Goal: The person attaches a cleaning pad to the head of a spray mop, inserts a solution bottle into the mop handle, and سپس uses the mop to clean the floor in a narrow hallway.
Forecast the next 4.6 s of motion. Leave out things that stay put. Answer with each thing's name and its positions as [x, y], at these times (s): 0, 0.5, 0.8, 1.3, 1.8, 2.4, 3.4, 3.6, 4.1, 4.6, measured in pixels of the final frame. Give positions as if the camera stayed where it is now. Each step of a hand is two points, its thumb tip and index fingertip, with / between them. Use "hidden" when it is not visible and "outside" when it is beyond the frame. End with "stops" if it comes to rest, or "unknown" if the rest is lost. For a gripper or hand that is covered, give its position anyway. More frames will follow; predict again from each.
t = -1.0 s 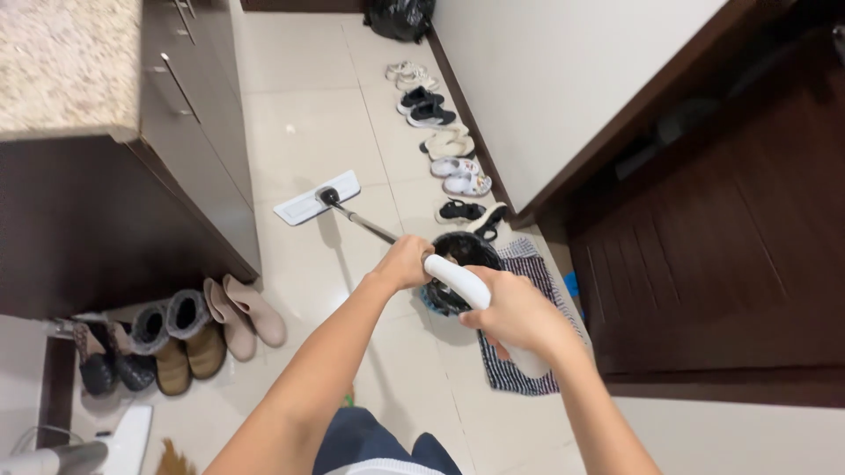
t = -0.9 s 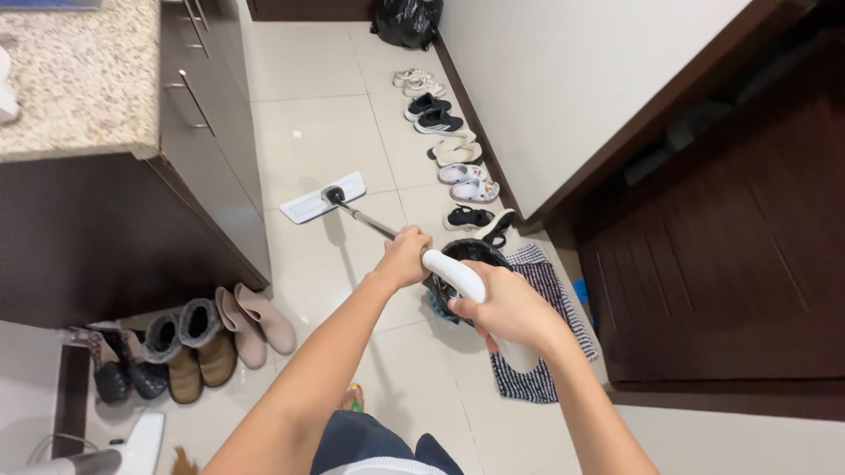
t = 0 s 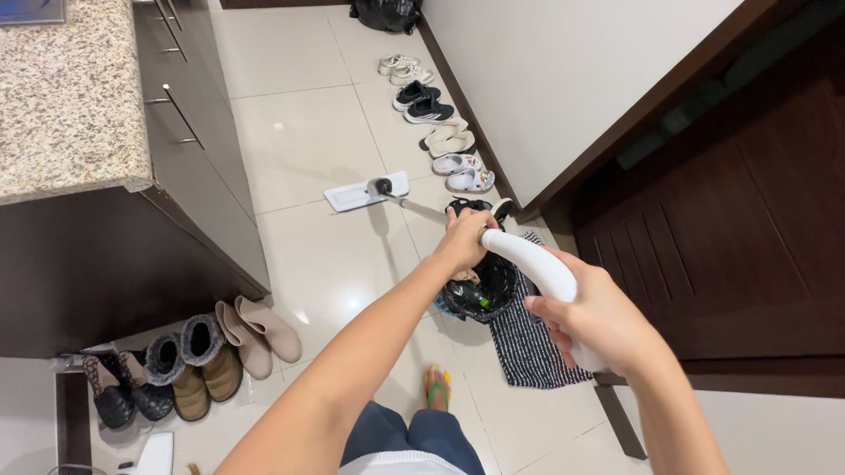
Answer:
spray mop with white handle and flat head: [434, 216] [416, 169] [423, 142] [439, 135] [417, 100] [369, 41] outside outside outside outside
left hand: [487, 243]/[494, 231] [440, 213]/[424, 177] [452, 193]/[439, 161] [474, 180]/[474, 163] [447, 141]/[439, 116] [399, 88]/[394, 70] [400, 2]/outside outside outside outside
right hand: [524, 301]/[530, 255] [457, 235]/[456, 206] [465, 203]/[468, 200] [513, 194]/[512, 189] [469, 143]/[473, 145] [407, 76]/[411, 72] outside outside outside outside

